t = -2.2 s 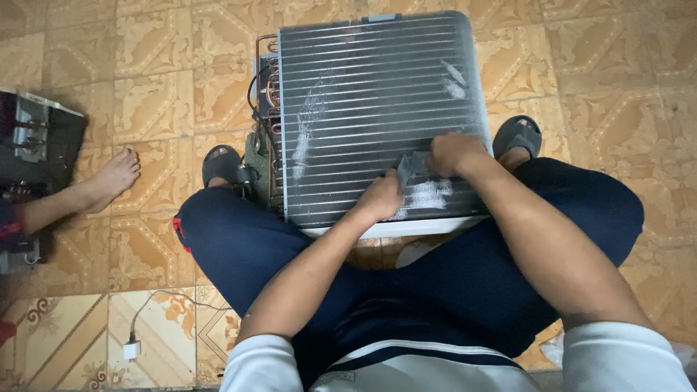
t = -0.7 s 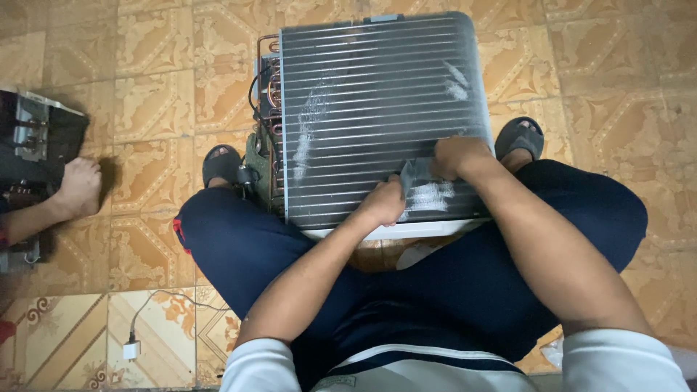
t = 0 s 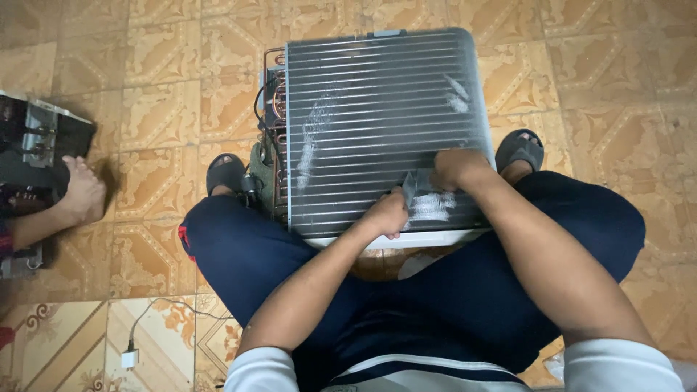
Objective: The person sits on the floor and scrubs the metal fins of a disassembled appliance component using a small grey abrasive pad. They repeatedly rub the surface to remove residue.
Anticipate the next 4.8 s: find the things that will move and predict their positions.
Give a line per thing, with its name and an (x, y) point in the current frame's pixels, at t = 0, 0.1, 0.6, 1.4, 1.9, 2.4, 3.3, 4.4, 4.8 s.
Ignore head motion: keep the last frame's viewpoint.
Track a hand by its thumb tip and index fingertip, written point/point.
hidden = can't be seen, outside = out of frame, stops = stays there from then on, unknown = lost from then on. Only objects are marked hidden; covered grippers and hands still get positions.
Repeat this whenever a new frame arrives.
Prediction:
right hand: (441, 174)/(450, 185) (440, 175)/(448, 187) (438, 169)/(450, 175) (436, 174)/(446, 180) (440, 175)/(444, 181) (441, 177)/(446, 182) (445, 176)/(445, 181) (430, 165)/(444, 168) (432, 176)/(443, 178)

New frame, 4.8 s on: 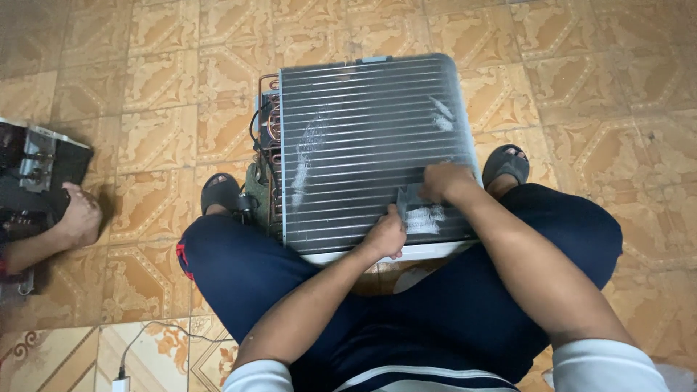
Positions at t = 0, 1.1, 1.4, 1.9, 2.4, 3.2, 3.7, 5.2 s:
flat grey metal scraper with white band: (402, 203) (402, 203) (402, 203) (402, 204) (408, 206) (417, 208) (416, 209) (404, 207)
flat grey metal scraper: (416, 193) (419, 187) (417, 193) (415, 193) (424, 163) (429, 179) (431, 168) (423, 196)
left hand: (401, 227)/(396, 218) (401, 229)/(395, 218) (402, 229)/(398, 220) (401, 228)/(398, 222) (406, 234)/(403, 229) (411, 228)/(410, 226) (413, 229)/(411, 227) (401, 228)/(400, 223)
right hand: (424, 192)/(435, 194) (425, 187)/(437, 190) (426, 189)/(435, 193) (423, 188)/(432, 194) (429, 168)/(449, 169) (451, 191)/(449, 184) (443, 181)/(448, 167) (430, 198)/(432, 190)

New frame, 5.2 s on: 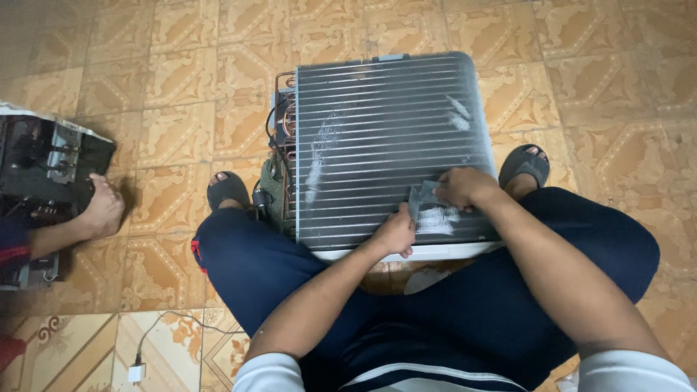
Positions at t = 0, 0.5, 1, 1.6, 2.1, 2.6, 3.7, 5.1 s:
flat grey metal scraper with white band: (414, 203) (414, 203) (415, 202) (413, 202) (413, 203) (413, 203) (419, 193) (394, 197)
flat grey metal scraper: (433, 192) (432, 191) (435, 191) (434, 188) (433, 188) (433, 190) (450, 154) (441, 181)
left hand: (411, 224)/(410, 219) (410, 224)/(409, 219) (411, 226)/(410, 220) (410, 225)/(409, 220) (410, 226)/(410, 220) (410, 226)/(409, 220) (401, 222)/(408, 199) (380, 215)/(376, 195)
right hand: (441, 193)/(443, 186) (436, 191)/(442, 182) (439, 191)/(444, 184) (440, 192)/(444, 183) (441, 190)/(444, 183) (440, 191)/(441, 182) (452, 172)/(465, 162) (440, 200)/(446, 179)

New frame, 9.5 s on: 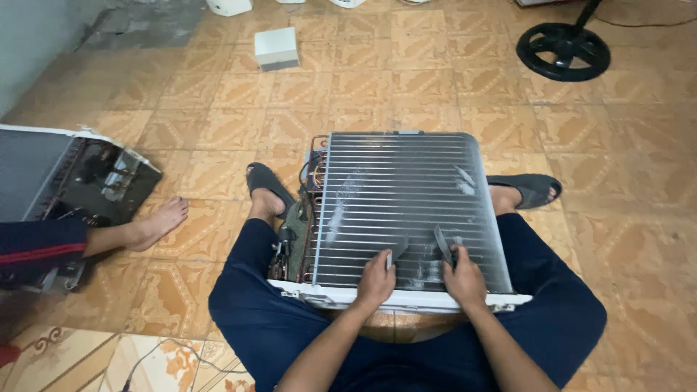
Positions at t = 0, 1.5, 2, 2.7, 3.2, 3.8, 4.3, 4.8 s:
flat grey metal scraper with white band: (395, 252) (412, 250) (414, 255) (407, 251) (411, 251) (415, 265) stops
flat grey metal scraper: (443, 246) (462, 242) (464, 246) (458, 253) stops
left hand: (391, 268)/(391, 253) (412, 263)/(410, 268) (411, 258)/(405, 263) (408, 257)/(402, 255) (412, 260)/(406, 255) (420, 274)/(426, 252) (415, 270)/(418, 248) (419, 273)/(422, 253)
right hand: (446, 265)/(453, 250) (465, 254)/(468, 257) (466, 248)/(464, 253) (445, 255)/(449, 254) (445, 256)/(449, 253) (440, 258)/(444, 256) (437, 253)/(441, 265) (437, 255)/(442, 259)

